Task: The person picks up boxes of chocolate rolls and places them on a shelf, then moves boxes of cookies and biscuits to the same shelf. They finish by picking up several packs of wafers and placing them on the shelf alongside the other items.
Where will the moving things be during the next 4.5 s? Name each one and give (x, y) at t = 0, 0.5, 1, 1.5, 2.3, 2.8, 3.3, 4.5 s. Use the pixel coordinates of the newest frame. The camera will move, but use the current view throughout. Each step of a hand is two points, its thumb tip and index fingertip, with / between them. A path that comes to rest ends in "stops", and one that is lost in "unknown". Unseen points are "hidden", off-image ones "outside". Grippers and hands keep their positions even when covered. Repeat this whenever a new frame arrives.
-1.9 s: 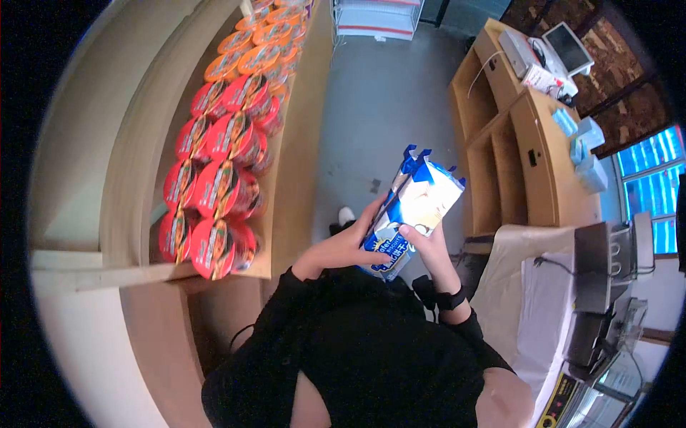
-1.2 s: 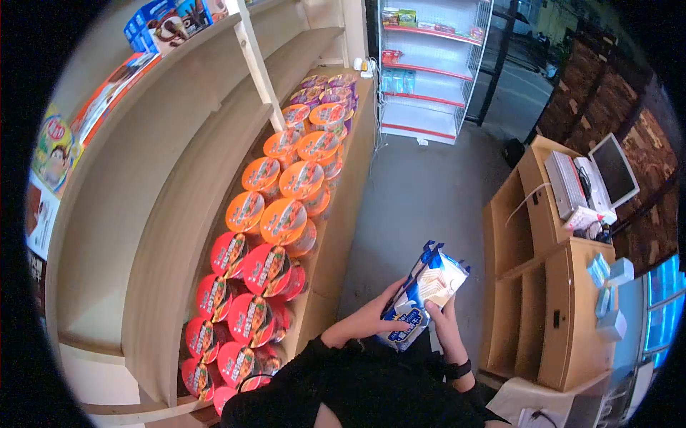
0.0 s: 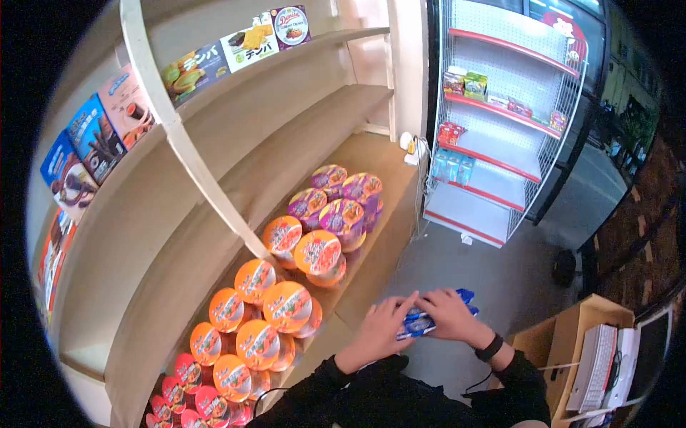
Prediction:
blue and white wafer packs: (434, 316) (425, 128) (353, 14) (332, 23) (326, 22) (318, 24) hidden hidden
left hand: (412, 340)/(414, 293) (376, 232)/(365, 203) (349, 204)/(338, 194) (363, 208)/(349, 202) (381, 192)/(368, 186) (380, 189)/(370, 184) (382, 222)/(372, 219) outside
right hand: (424, 332)/(415, 301) (433, 143)/(419, 108) (361, 24)/(344, 2) (340, 27)/(315, 18) (319, 15)/(307, 20) (317, 17)/(308, 11) (379, 86)/(366, 79) outside

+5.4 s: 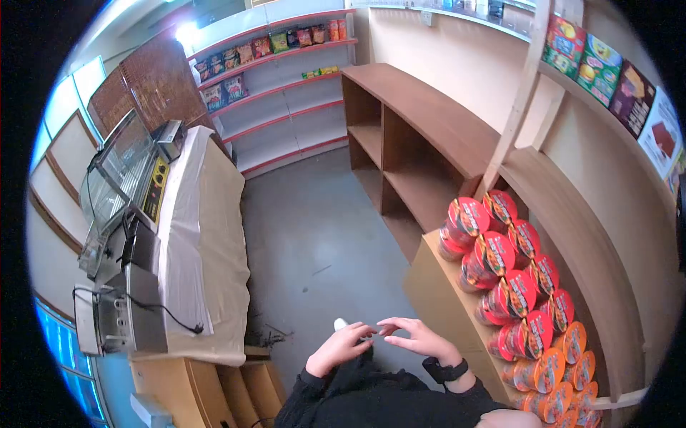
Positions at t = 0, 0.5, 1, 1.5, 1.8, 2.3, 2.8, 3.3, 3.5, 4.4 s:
left hand: (370, 342)/(373, 332) (314, 253)/(318, 246) (302, 193)/(304, 192) (305, 145)/(306, 146) (302, 128)/(304, 129) (291, 112)/(293, 113) (295, 98)/(297, 97) (310, 78)/(310, 71) (312, 77)/(311, 71) (316, 66)/(324, 66)
right hand: (387, 339)/(379, 325) (312, 231)/(306, 222) (310, 165)/(307, 163) (308, 123)/(305, 124) (309, 111)/(308, 109) (298, 96)/(298, 98) (308, 79)/(307, 81) (322, 74)/(322, 75) (326, 76)/(327, 78) (317, 68)/(323, 68)

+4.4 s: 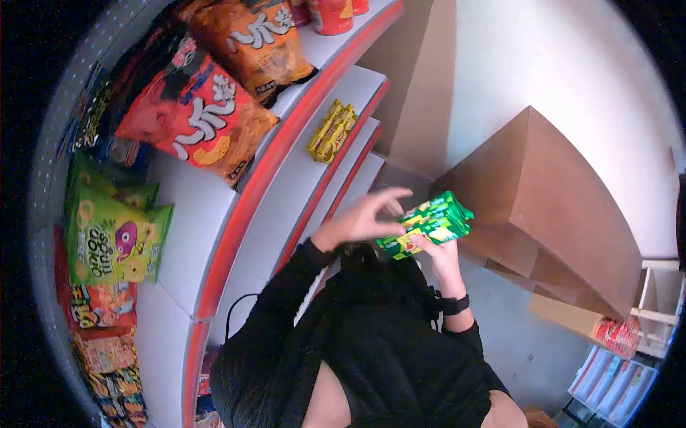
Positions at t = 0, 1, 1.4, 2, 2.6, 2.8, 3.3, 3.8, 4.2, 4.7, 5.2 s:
green 3+2 biscuit packs: (427, 225) (470, 261) (506, 311) (523, 350) (562, 384) (556, 393) (568, 408) (588, 403) (590, 399) (599, 397) (606, 392)
yellow 3+2 biscuit packs: (332, 131) (392, 232) (467, 289) (518, 328) (569, 362) (565, 379) (569, 403) (585, 395) (594, 392) (604, 393) (607, 393)
left hand: (403, 234)/(408, 199) (374, 247)/(418, 227) (474, 281)/(471, 293) (515, 325)/(514, 330) (570, 357)/(562, 365) (566, 376)/(558, 384) (567, 402)/(567, 404) (584, 394)/(582, 396) (595, 389)/(591, 394) (604, 395)/(602, 394) (606, 396)/(606, 392)
right hand: (411, 237)/(420, 214) (473, 263)/(479, 246) (510, 307)/(520, 300) (515, 346)/(517, 353) (562, 379)/(558, 385) (555, 389)/(551, 394) (564, 407)/(565, 411) (582, 404)/(590, 400) (588, 396)/(594, 391) (598, 398)/(600, 398) (605, 395)/(606, 394)

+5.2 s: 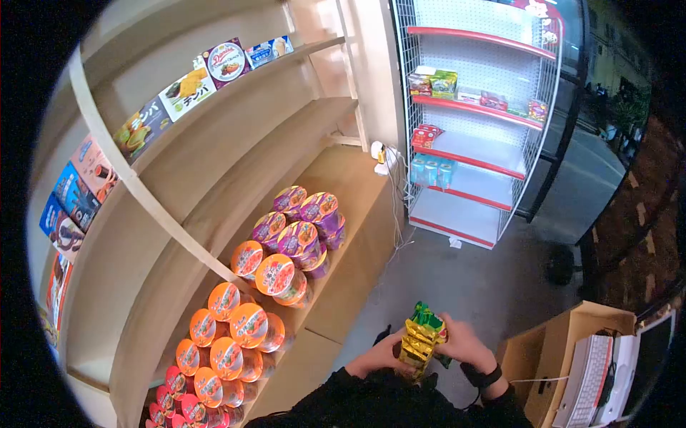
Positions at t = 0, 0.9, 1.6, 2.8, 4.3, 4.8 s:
green 3+2 biscuit packs: (429, 324) (342, 71) (304, 37) stops
yellow 3+2 biscuit packs: (417, 347) (329, 218) (349, 157) (354, 113) (320, 17) (324, 29)
left hand: (414, 372)/(424, 333) (344, 222)/(331, 205) (366, 152)/(340, 157) (363, 118)/(347, 113) (372, 123)/(354, 110) unknown
right hand: (430, 346)/(436, 319) (345, 80)/(338, 62) (304, 45)/(293, 34) (355, 63)/(344, 55) (323, 15)/(310, 15) (327, 27)/(309, 31)

